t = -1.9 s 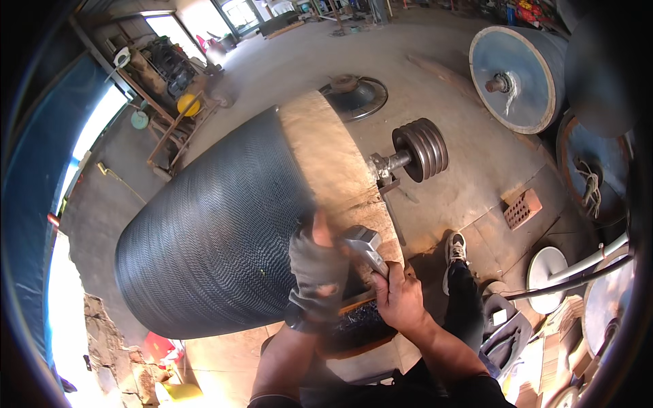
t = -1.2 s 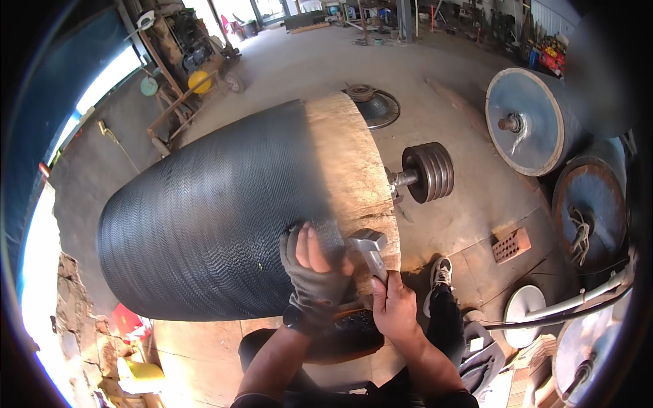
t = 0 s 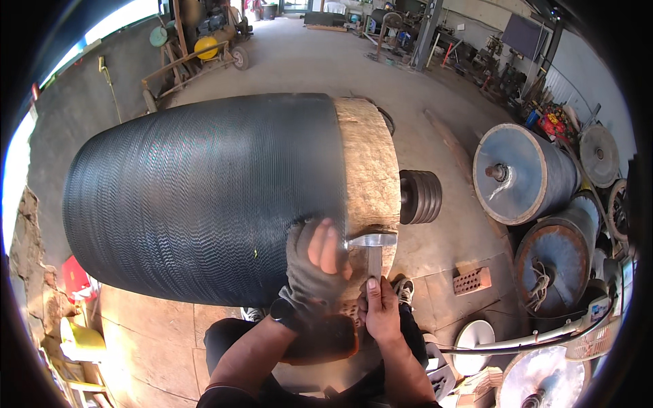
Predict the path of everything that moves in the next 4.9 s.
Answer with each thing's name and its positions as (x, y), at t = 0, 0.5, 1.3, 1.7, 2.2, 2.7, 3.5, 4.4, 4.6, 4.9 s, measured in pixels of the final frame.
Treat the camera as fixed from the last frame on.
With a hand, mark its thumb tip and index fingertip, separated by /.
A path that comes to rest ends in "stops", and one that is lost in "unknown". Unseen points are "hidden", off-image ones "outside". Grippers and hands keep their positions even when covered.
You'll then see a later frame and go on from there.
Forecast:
steel hammer with wooden handle: (374, 250) (438, 301) (380, 262) (397, 274) (376, 319) (317, 324) (322, 319) (359, 303) (360, 304) (380, 297)
left hand: (345, 260)/(331, 226) (347, 259)/(334, 228) (348, 260)/(332, 228) (347, 262)/(324, 226) (299, 334)/(291, 333) (320, 348)/(321, 333) (316, 333)/(317, 321) (339, 226)/(346, 223) stops
right hand: (372, 281)/(365, 292) (393, 301)/(395, 297) (377, 292)/(380, 292) (387, 302)/(392, 298) (369, 342)/(371, 346) (315, 347)/(327, 344) (318, 348)/(332, 338) (355, 338)/(367, 329) (357, 338)/(368, 330) (377, 327)/(386, 316)

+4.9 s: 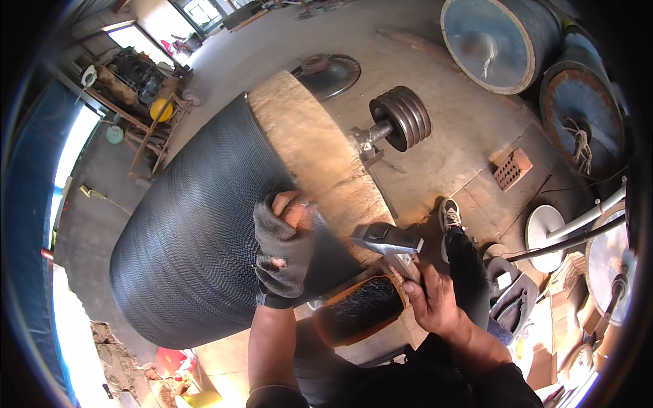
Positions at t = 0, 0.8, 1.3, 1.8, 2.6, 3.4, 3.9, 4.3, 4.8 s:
steel hammer with wooden handle: (394, 249) (476, 272) (384, 219) (469, 226) (375, 189) (358, 207) (367, 224) (368, 218) (348, 212)
left hand: (306, 204)/(310, 199) (326, 221)/(329, 198) (321, 218)/(328, 200) (335, 244)/(329, 227) (364, 317)/(360, 309) (363, 318)/(356, 315) (337, 276)/(321, 276) (304, 221)/(286, 189) (317, 217)/(285, 179)
right hand: (402, 282)/(410, 265) (430, 278)/(432, 267) (402, 261)/(416, 252) (446, 266)/(443, 270) (385, 224)/(380, 240) (367, 242)/(366, 257) (375, 260)/(382, 264) (378, 258)/(385, 247) (368, 248)/(376, 234)

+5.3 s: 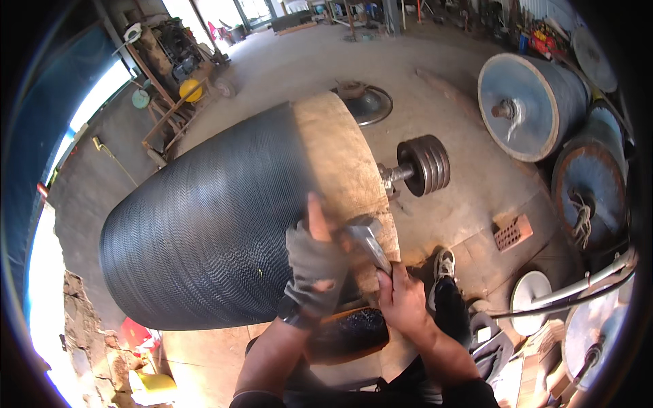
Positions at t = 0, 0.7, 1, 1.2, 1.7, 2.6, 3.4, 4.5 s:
steel hammer with wooden handle: (367, 239) (377, 239) (399, 241) (431, 261) (385, 232) (393, 246) (378, 268) (374, 256)
left hand: (334, 239)/(307, 197) (374, 338)/(368, 328) (378, 333)/(374, 322) (373, 334)/(371, 322) (345, 307)/(336, 291) (273, 244)/(274, 224) (333, 258)/(322, 224) (367, 320)/(364, 300)
right hand: (377, 276)/(388, 270) (382, 273)/(387, 275) (383, 276)/(388, 273) (406, 289)/(402, 287) (389, 268)/(399, 267) (390, 282)/(383, 292) (382, 300)/(391, 289) (387, 289)/(396, 282)

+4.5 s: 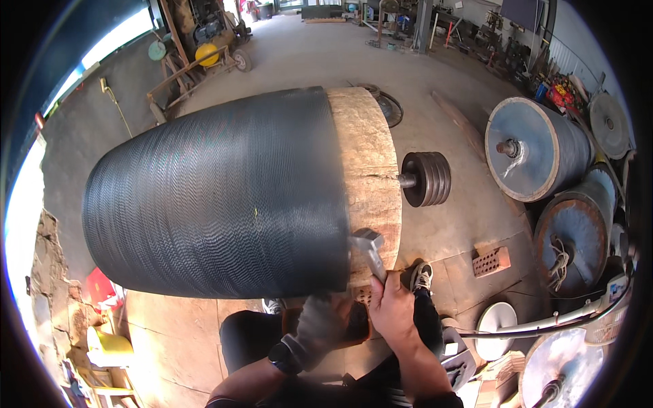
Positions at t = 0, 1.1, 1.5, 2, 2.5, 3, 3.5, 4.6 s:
steel hammer with wooden handle: (370, 250) (379, 247) (401, 251) (386, 249) (398, 257) (411, 229) (416, 221) (382, 224)
left hand: (351, 312)/(351, 292) (352, 302)/(345, 300) (301, 208)/(306, 186) (302, 206)/(308, 188) (306, 206)/(303, 190) (305, 206)/(305, 190) (304, 204)/(301, 190) (282, 200)/(289, 183)
right hand: (378, 284)/(387, 279) (383, 275)/(391, 277) (395, 282)/(393, 285) (384, 278)/(391, 278) (391, 288)/(394, 289) (396, 258)/(403, 261) (397, 256)/(406, 260) (375, 254)/(367, 266)

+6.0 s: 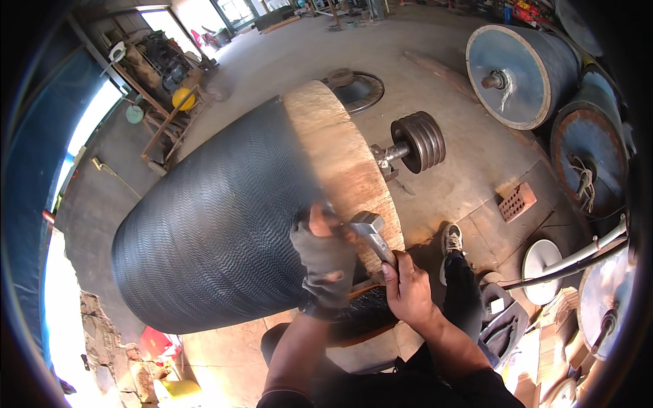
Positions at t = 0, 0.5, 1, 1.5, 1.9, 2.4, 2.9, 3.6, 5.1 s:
steel hammer with wooden handle: (371, 235) (374, 229) (394, 229) (420, 235) (410, 232) (420, 239) (384, 222) (389, 239) (395, 245)
left hand: (342, 237)/(317, 203) (344, 231)/(314, 196) (364, 265)/(343, 240) (400, 305)/(393, 296) (392, 305)/(387, 304) (397, 309)/(393, 306) (315, 269)/(310, 252) (267, 226)/(264, 203) (382, 309)/(376, 289)
right hand: (384, 267)/(392, 255) (383, 260)/(395, 256) (390, 257)/(402, 255) (405, 263)/(410, 257) (390, 264)/(400, 258) (410, 270)/(410, 267) (395, 254)/(407, 254) (393, 265)/(405, 263) (397, 274)/(403, 262)

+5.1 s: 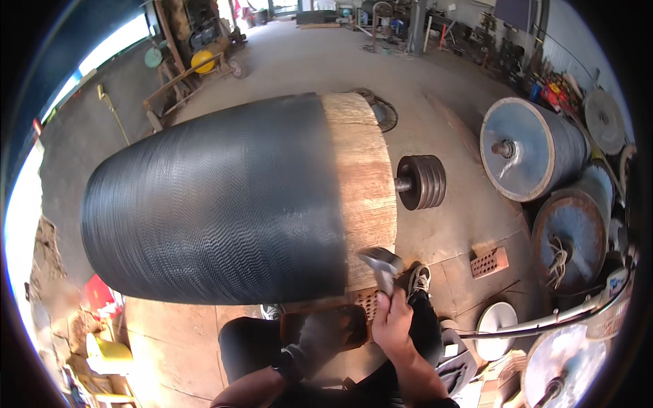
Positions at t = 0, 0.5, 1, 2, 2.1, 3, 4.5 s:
steel hammer with wooden handle: (383, 269) (374, 258) (443, 311) (382, 257) (378, 259) (374, 279) (400, 290)
left hand: (349, 326)/(348, 306) (366, 331)/(363, 323) (333, 294)/(337, 277) (293, 222)/(292, 206) (290, 218)/(290, 202) (327, 267)/(336, 246) (351, 330)/(352, 318)
right hand: (378, 296)/(385, 287) (372, 288)/(378, 285) (404, 308)/(397, 305) (375, 285)/(386, 284) (378, 287)/(386, 282) (371, 305)/(380, 305) (382, 306)/(392, 298)

